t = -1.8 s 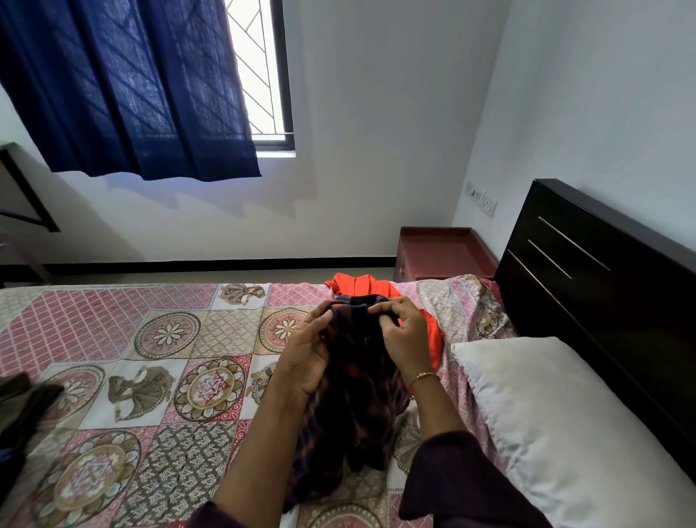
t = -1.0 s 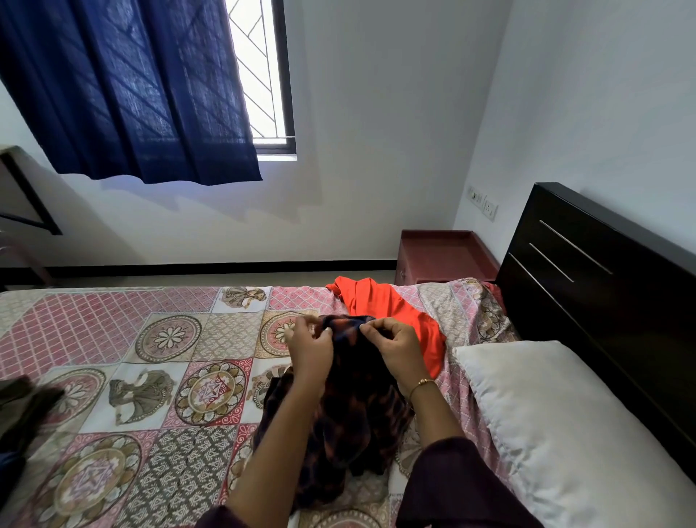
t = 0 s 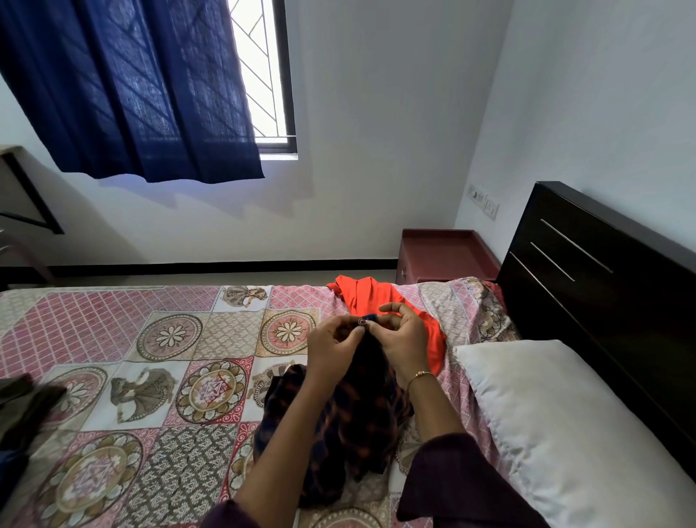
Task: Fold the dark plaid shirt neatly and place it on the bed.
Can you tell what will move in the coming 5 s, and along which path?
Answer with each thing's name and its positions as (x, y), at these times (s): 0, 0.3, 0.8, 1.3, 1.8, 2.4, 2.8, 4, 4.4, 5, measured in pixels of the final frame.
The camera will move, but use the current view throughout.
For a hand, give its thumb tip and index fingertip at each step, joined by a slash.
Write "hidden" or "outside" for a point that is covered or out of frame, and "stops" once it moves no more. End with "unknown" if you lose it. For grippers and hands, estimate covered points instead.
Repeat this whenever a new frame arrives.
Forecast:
dark plaid shirt: (348, 416) (350, 415) (348, 418) (349, 420) (344, 420) (347, 428) (346, 430) (341, 460) (343, 456) (335, 435)
left hand: (359, 327)/(360, 320) (363, 325)/(361, 320) (351, 328)/(352, 322) (350, 324)/(350, 326) (347, 327)/(351, 325) (352, 337)/(353, 333) (350, 336)/(353, 337) (360, 392)/(366, 377) (367, 402)/(377, 386) (376, 451)/(393, 443)
right hand: (365, 324)/(377, 311) (368, 321)/(377, 309) (364, 326)/(368, 301) (370, 327)/(375, 302) (360, 333)/(376, 311) (362, 334)/(377, 313) (361, 338)/(377, 319) (366, 395)/(370, 390) (408, 393)/(406, 389) (383, 427)/(381, 441)

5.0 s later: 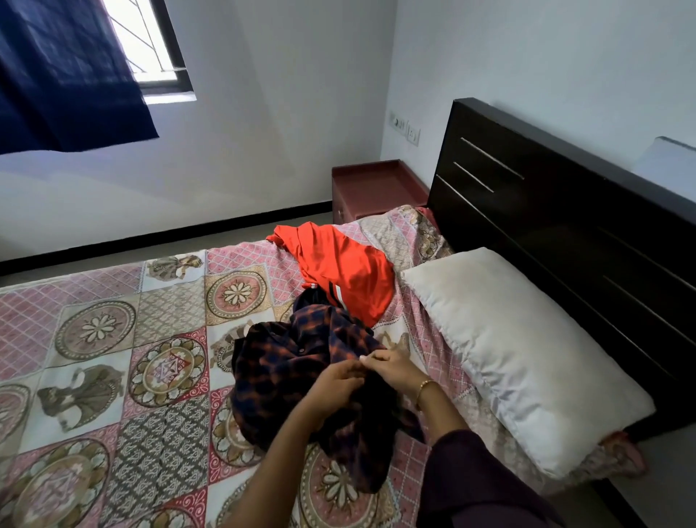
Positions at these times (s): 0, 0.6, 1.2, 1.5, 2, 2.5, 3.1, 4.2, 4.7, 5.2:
dark plaid shirt: (315, 376) (319, 384) (322, 387) (319, 394) (305, 353) (256, 292) (231, 269) (206, 259) (173, 291) (143, 311)
left hand: (356, 378)/(370, 367) (288, 334)/(275, 332) (282, 346)/(271, 337) (290, 363)/(276, 382) (252, 291)/(256, 291) (171, 102)/(159, 63) (74, 69)/(97, 93) outside outside outside
right hand: (358, 357)/(359, 368) (331, 323)/(334, 314) (310, 332)/(295, 322) (307, 336)/(297, 332) (304, 266)/(302, 262) (231, 149)/(225, 144) outside outside/(290, 13) (268, 36)/(262, 38) (227, 4)/(220, 6)

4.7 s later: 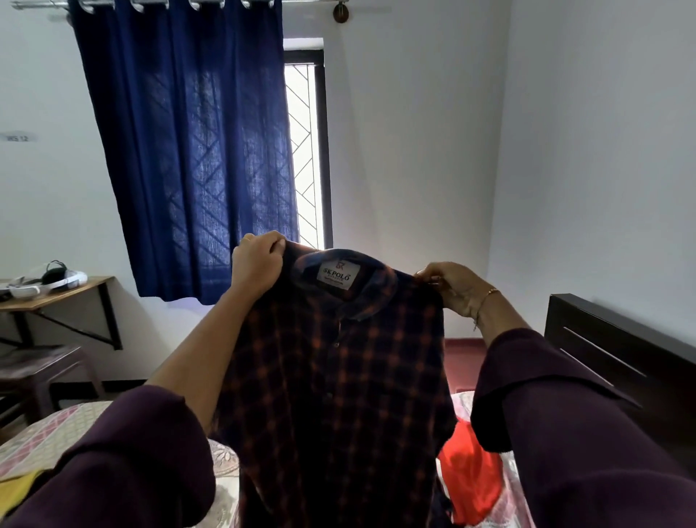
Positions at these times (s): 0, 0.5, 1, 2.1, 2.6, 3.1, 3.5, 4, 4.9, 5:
dark plaid shirt: (339, 414) (319, 424) (327, 433) (233, 480) (214, 522) outside outside (287, 401) (273, 392) (269, 384)
left hand: (276, 236)/(280, 240) (256, 243)/(262, 250) (247, 251)/(259, 260) (169, 257)/(190, 263) (186, 255)/(205, 260) (317, 415)/(316, 416) (345, 451)/(347, 450) (318, 308)/(313, 309) (317, 219)/(332, 213) (311, 220)/(325, 213)
right hand: (415, 279)/(413, 281) (398, 266)/(394, 266) (404, 254)/(398, 255) (389, 267)/(385, 266) (376, 283)/(378, 283) (413, 457)/(413, 462) (415, 462)/(416, 467) (355, 276)/(339, 282) (298, 237)/(322, 232) (297, 230)/(326, 221)

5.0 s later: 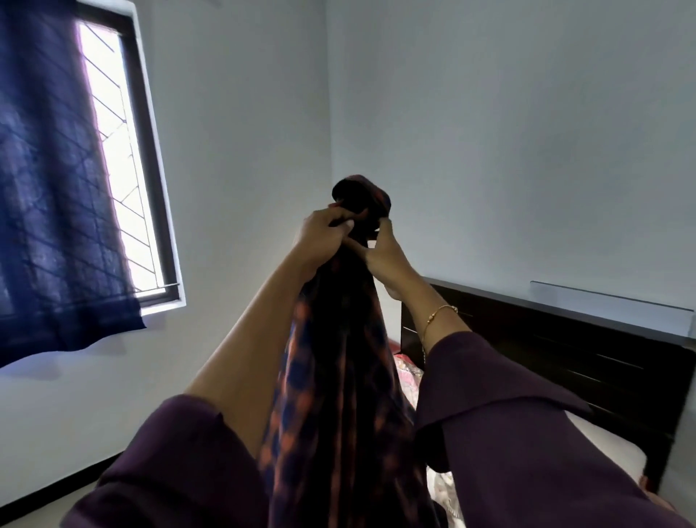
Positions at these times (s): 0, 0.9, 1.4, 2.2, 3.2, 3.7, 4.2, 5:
dark plaid shirt: (343, 408) (340, 375) (341, 408) (348, 412) (330, 393) (333, 405) (339, 446) outside
left hand: (347, 221)/(357, 213) (250, 250)/(251, 241) (248, 268)/(254, 263) (256, 280)/(269, 268) (275, 271)/(286, 263) (266, 272)/(268, 266) (264, 274)/(261, 263) (239, 323)/(231, 308)
right hand: (340, 233)/(355, 223) (403, 261)/(393, 265) (421, 269)/(418, 266) (413, 259)/(407, 264) (388, 267)/(383, 261) (397, 253)/(391, 255) (433, 265)/(421, 249) (601, 311)/(568, 279)

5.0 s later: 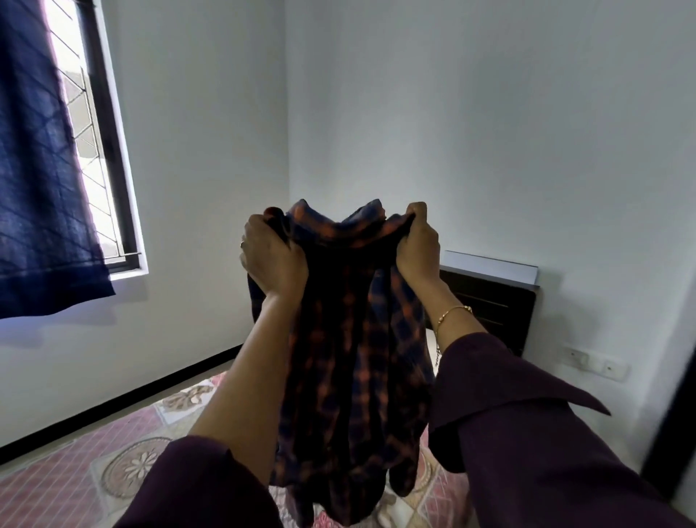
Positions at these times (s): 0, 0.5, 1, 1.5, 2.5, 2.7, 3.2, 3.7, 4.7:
dark plaid shirt: (348, 365) (326, 417) (279, 464) (292, 448) (284, 479) (285, 490) (291, 496) (293, 489) (293, 499)
left hand: (276, 229)/(269, 225) (266, 201)/(239, 194) (246, 329)/(222, 327) (256, 378)/(245, 375) (267, 450)/(251, 456) (261, 455)/(256, 463) (273, 474)/(264, 486) (274, 463)/(278, 465) (263, 487)/(267, 491)
right hand: (413, 228)/(404, 217) (412, 198)/(417, 199) (332, 315)/(335, 320) (316, 368)/(318, 371) (307, 434)/(308, 436) (294, 451)/(300, 453) (281, 455)/(274, 478) (291, 453)/(283, 463) (285, 480)/(285, 491)

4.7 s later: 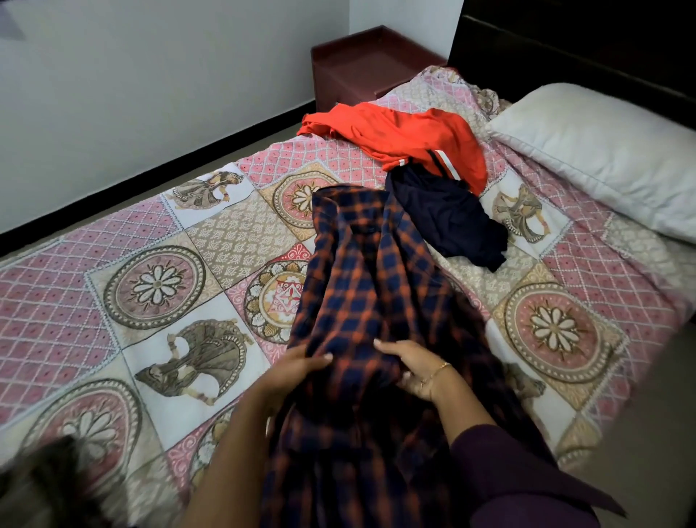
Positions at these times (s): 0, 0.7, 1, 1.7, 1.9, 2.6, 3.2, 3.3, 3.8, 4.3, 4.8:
dark plaid shirt: (381, 370) (383, 446) (380, 441) (390, 476) (397, 466) (400, 460) (385, 396) (380, 385) (385, 384) (398, 421) (409, 445)
left hand: (333, 353)/(339, 353) (242, 439)/(281, 419) (264, 445)/(274, 448) outside/(311, 470) (304, 509)/(326, 470) (289, 462)/(319, 421) (293, 399)/(308, 385) (296, 404)/(306, 395) (330, 444)/(341, 420) (331, 462)/(310, 459) (429, 472)/(426, 475)
right hand: (367, 341)/(366, 349) (320, 451)/(318, 455) (302, 496)/(314, 481) (363, 527)/outside outside (368, 439)/(359, 415) (370, 322)/(351, 329) (372, 314)/(356, 319) (391, 311)/(387, 309) (388, 380)/(398, 375) (478, 427)/(474, 417)

